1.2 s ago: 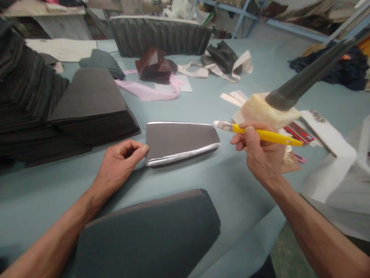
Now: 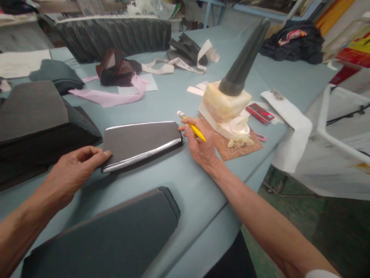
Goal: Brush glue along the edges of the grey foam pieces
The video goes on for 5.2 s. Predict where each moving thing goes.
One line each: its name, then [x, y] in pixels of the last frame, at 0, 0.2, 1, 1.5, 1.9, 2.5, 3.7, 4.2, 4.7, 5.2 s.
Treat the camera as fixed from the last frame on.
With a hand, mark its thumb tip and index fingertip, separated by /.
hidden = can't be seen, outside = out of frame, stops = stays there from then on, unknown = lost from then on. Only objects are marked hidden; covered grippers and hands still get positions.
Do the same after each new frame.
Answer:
grey tapered foam piece: [141, 144] [141, 144] [141, 144] [141, 144] [141, 144] [141, 144] [144, 140] [141, 136] [138, 129] [133, 122]
left hand: [116, 153]/[104, 160] [115, 151]/[104, 162] [113, 155]/[105, 162] [109, 155]/[105, 162] [105, 153]/[99, 157] [122, 168]/[119, 154] [113, 169]/[118, 153] [107, 154]/[108, 138] [107, 144]/[97, 125] [88, 158]/[98, 126]

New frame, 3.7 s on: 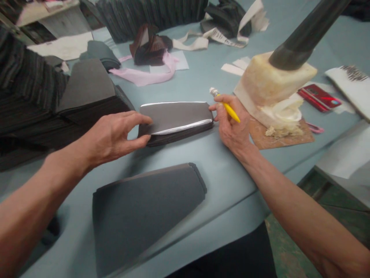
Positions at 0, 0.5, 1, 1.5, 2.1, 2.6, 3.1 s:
yellow-handled glue brush: [225, 104] [224, 105] [224, 105] [225, 104] [227, 103] [283, 86] hidden
grey tapered foam piece: [175, 117] [172, 112] [170, 104] [167, 95] [113, 44] [54, 85] hidden
left hand: [149, 138]/[151, 126] [144, 125]/[144, 111] [146, 115]/[135, 98] [132, 124]/[137, 98] outside/[13, 49] unknown
right hand: [219, 107]/[214, 101] [219, 106]/[214, 101] [218, 106]/[214, 101] [220, 106]/[215, 100] [219, 106]/[214, 101] [252, 74]/[236, 92] unknown

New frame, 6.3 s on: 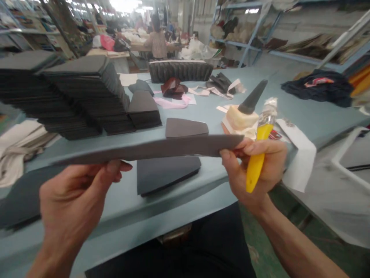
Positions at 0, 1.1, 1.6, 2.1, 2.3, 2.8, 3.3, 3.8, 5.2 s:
yellow-handled glue brush: [261, 142] [211, 154] [210, 153] [209, 152] [207, 153] stops
grey tapered foam piece: [159, 148] [172, 158] [174, 164] [172, 165] [172, 165] [170, 166] [171, 166] [170, 166] [168, 166]
right hand: [217, 153]/[240, 156] [193, 155]/[208, 152] [200, 158]/[207, 154] [199, 159]/[207, 157] [197, 159]/[206, 156] [193, 158]/[206, 154] [197, 160]/[206, 154] [196, 160]/[205, 156] [192, 160]/[203, 159]

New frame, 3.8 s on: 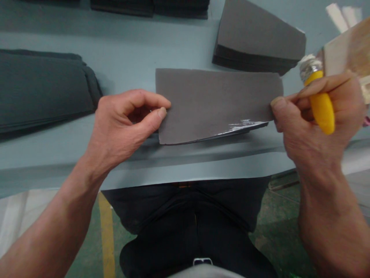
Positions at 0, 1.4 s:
left hand: [164, 112]/[169, 108] [171, 118]/[166, 107]
right hand: [268, 105]/[298, 100] [262, 103]/[288, 106]

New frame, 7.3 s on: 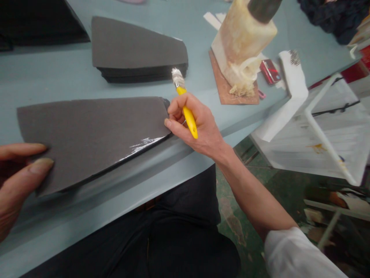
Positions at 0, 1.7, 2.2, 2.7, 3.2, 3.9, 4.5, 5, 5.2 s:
yellow-handled glue brush: [185, 102] [185, 103] [184, 103] [184, 103] [178, 95] [174, 101] [174, 99] [159, 87] [143, 98]
grey tapered foam piece: [98, 139] [99, 139] [99, 140] [111, 136] [117, 135] [108, 136] stops
right hand: [164, 124]/[171, 117] [164, 124]/[171, 118] [164, 124]/[170, 116] [165, 129]/[170, 118] [167, 129]/[160, 123] [164, 124]/[158, 121] [164, 124]/[158, 119] [147, 116]/[139, 112] [136, 123]/[131, 119]

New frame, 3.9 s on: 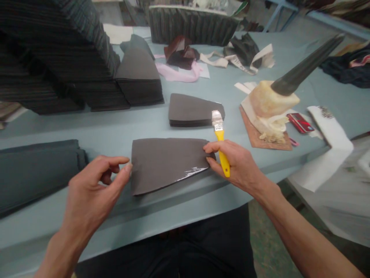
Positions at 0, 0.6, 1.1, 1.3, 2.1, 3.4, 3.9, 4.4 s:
yellow-handled glue brush: [221, 143] [219, 141] [216, 135] [201, 139] [200, 138] [186, 135] [167, 137] [194, 133]
left hand: [131, 167]/[130, 164] [173, 162]/[176, 156] [173, 162]/[175, 156] [173, 162]/[175, 156] [169, 160]/[171, 158] [169, 161]/[171, 156] [168, 158]/[170, 161] [167, 158]/[176, 151]
right hand: [211, 157]/[207, 154] [210, 157]/[205, 153] [203, 152]/[199, 148] [192, 154]/[189, 151] [189, 155]/[187, 148] [164, 139]/[163, 132] [150, 141]/[150, 134] [179, 137]/[182, 132]

